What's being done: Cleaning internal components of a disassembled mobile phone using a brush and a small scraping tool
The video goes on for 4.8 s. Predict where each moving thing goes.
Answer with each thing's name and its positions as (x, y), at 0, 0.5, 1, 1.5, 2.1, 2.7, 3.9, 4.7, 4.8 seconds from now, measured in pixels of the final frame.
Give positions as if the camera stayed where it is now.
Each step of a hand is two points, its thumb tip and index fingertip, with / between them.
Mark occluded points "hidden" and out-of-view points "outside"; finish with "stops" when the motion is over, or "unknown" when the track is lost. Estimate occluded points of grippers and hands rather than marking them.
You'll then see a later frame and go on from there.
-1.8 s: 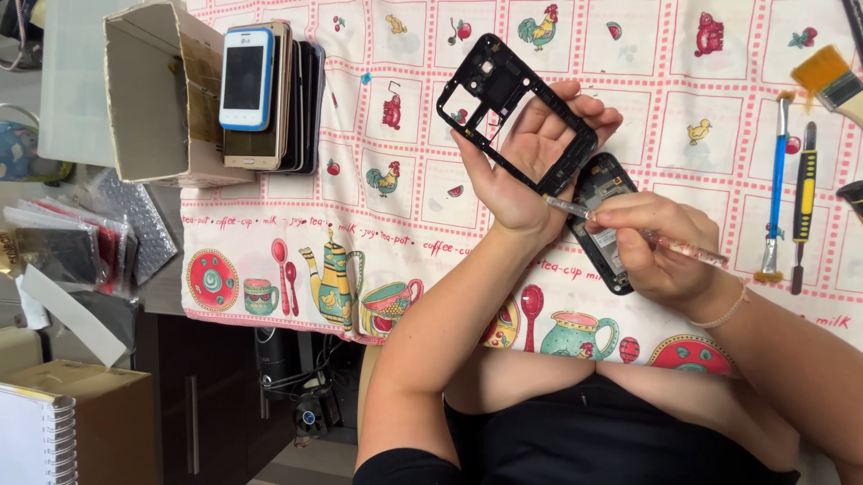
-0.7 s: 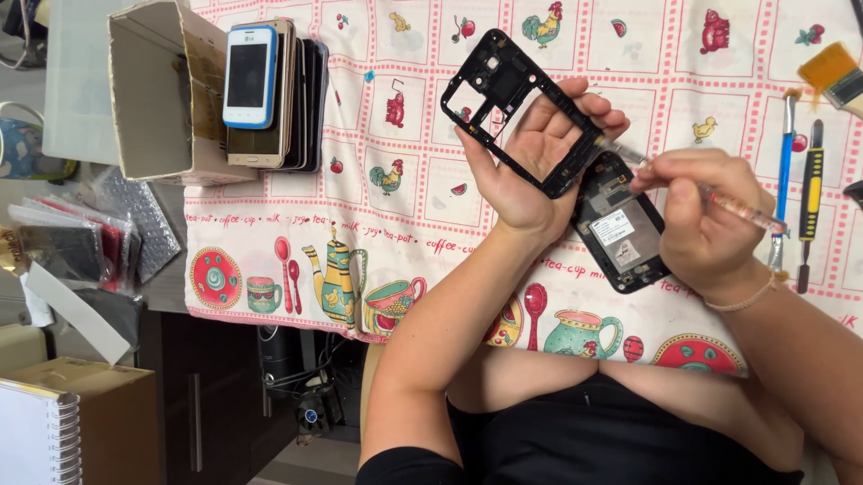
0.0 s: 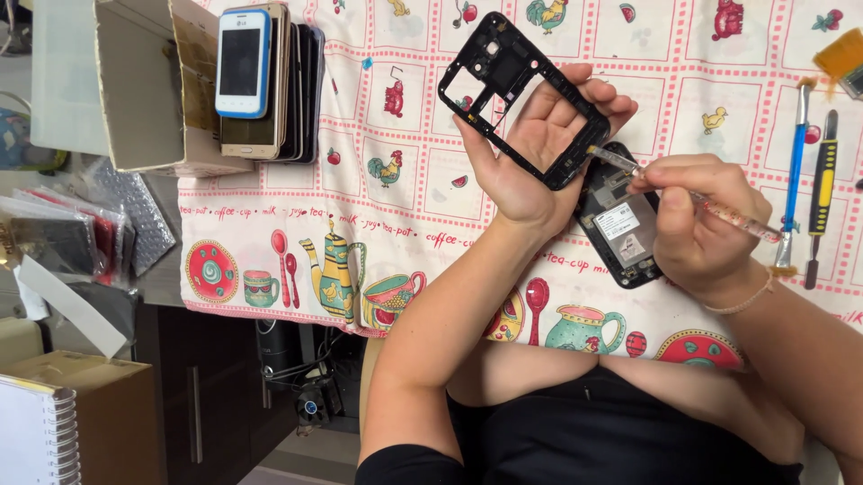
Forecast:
black phone midframe: (523, 101) (539, 99) (622, 115) (633, 127) (645, 131) (606, 113) (594, 117) (590, 113) (587, 110)
small brush with pink patterned handle: (685, 195) (668, 223) (682, 216) (693, 211) (705, 196) (739, 161) (713, 177) (707, 184) (721, 179)
left hand: (458, 117)/(583, 77) (474, 105)/(606, 81) (562, 90)/(684, 134) (581, 98)/(693, 148) (591, 98)/(702, 153) (545, 96)/(663, 106) (540, 104)/(648, 93) (532, 114)/(643, 94) (529, 115)/(641, 93)
right hand: (668, 187)/(650, 181) (654, 213)/(632, 205) (667, 205)/(644, 194) (686, 197)/(658, 187) (701, 190)/(672, 168) (739, 146)/(708, 131) (711, 154)/(681, 146) (702, 164)/(676, 156) (710, 163)/(683, 154)

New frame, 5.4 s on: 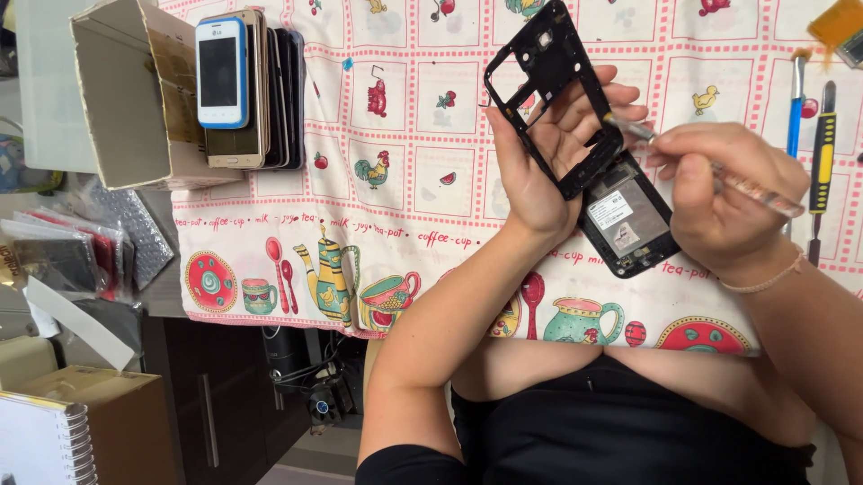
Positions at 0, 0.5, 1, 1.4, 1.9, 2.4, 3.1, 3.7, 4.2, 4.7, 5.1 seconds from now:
black phone midframe: (554, 100) (528, 94) (561, 105) (567, 127) (565, 134) (565, 131) (572, 132) (577, 137) stops
small brush with pink patterned handle: (703, 166) (692, 178) (675, 156) (663, 155) (642, 182) (637, 192) (620, 210) (635, 209) (634, 209) (619, 211) (639, 184)
left hand: (488, 111)/(606, 74) (463, 111)/(575, 63) (479, 99)/(599, 48) (464, 107)/(584, 56) (451, 117)/(582, 71) (464, 108)/(585, 70) (480, 109)/(593, 75) (497, 109)/(609, 79) (500, 111)/(609, 81) (501, 105)/(613, 80) (507, 104)/(615, 80)
right hand: (688, 150)/(661, 146) (681, 157)/(656, 160) (678, 156)/(662, 129) (661, 155)/(643, 135) (643, 176)/(622, 162) (641, 194)/(619, 178) (622, 212)/(598, 199) (632, 211)/(609, 201) (632, 209)/(612, 195) (625, 213)/(602, 197) (641, 187)/(620, 168)

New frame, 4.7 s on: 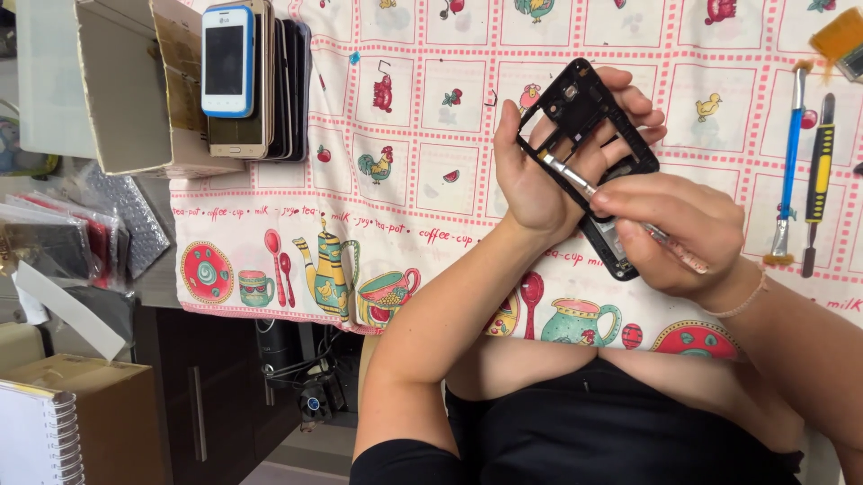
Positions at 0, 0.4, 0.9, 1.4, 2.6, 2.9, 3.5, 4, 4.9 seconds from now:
small brush with pink patterned handle: (624, 213) (645, 187) (650, 186) (653, 184) (649, 187) (675, 168) (661, 184) (673, 169) (656, 179)
right hand: (630, 214)/(607, 199) (647, 190)/(626, 170) (656, 180)/(634, 161) (658, 181)/(636, 162) (656, 181)/(634, 166) (677, 164)/(653, 150) (660, 185)/(637, 169) (673, 172)/(650, 153) (662, 176)/(640, 158)

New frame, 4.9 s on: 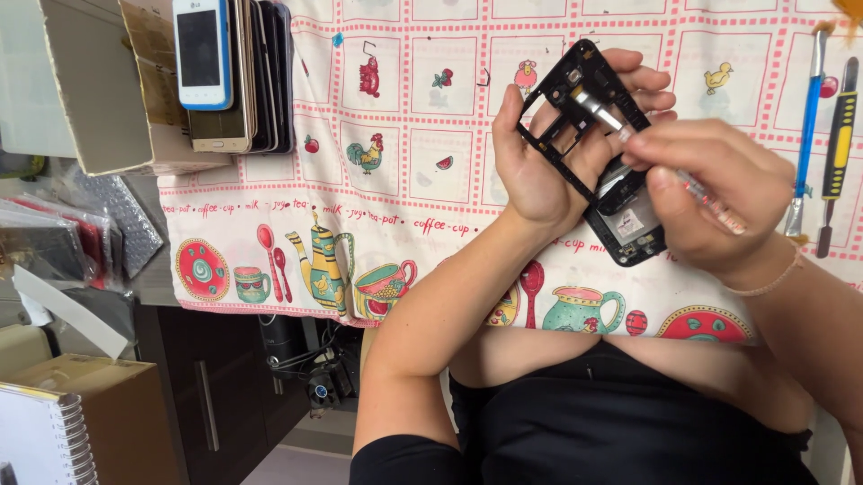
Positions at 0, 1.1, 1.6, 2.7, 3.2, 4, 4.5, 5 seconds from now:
black phone midframe: (589, 125) (602, 129) (601, 131) (604, 131) (607, 132) (610, 135) (617, 138) (613, 130)
small brush with pink patterned handle: (658, 162) (657, 164) (674, 145) (672, 146) (654, 162) (656, 164) (640, 186) (653, 198)
left hand: (516, 86)/(632, 62) (535, 90)/(636, 42) (538, 86)/(636, 46) (549, 89)/(644, 50) (546, 89)/(642, 49) (550, 85)/(653, 52) (518, 78)/(670, 59) (520, 68)/(659, 49)
right hand: (664, 158)/(641, 139) (660, 166)/(639, 145) (674, 154)/(655, 133) (672, 150)/(651, 130) (654, 165)/(632, 151) (654, 173)/(632, 157) (644, 187)/(622, 175) (657, 196)/(632, 191)

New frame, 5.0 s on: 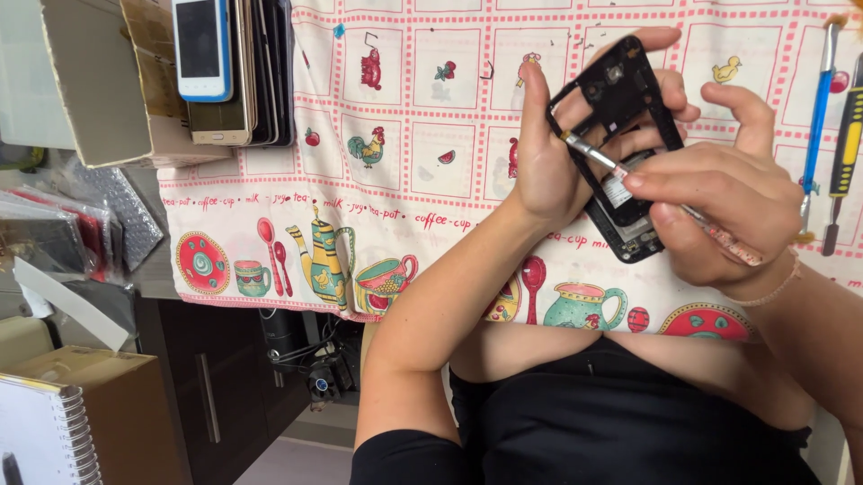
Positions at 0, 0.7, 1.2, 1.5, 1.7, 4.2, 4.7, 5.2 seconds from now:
black phone midframe: (619, 128) (612, 119) (524, 87) (517, 76) (526, 73) (543, 72) (542, 74) (527, 66)
small brush with pink patterned handle: (659, 198) (671, 184) outside outside outside stops
left hand: (526, 64)/(668, 46) (518, 61)/(656, 35) (435, 53)/outside (415, 47)/outside (422, 44)/outside (454, 48)/outside (454, 51)/outside (438, 57)/outside
right hand: (662, 196)/(637, 190) (672, 184)/(646, 173) outside outside outside unknown

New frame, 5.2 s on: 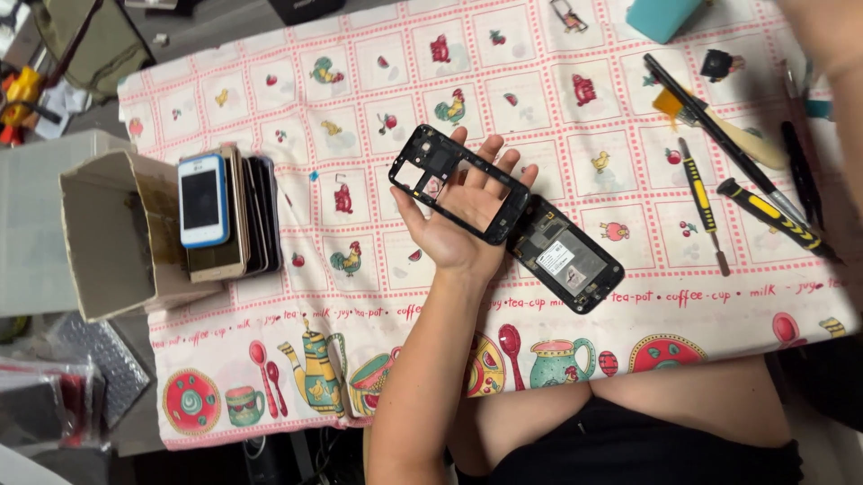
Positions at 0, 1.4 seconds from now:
left hand: (391, 189)/(462, 130) (388, 199)/(464, 173)
right hand: outside/(727, 22) (579, 194)/(567, 199)

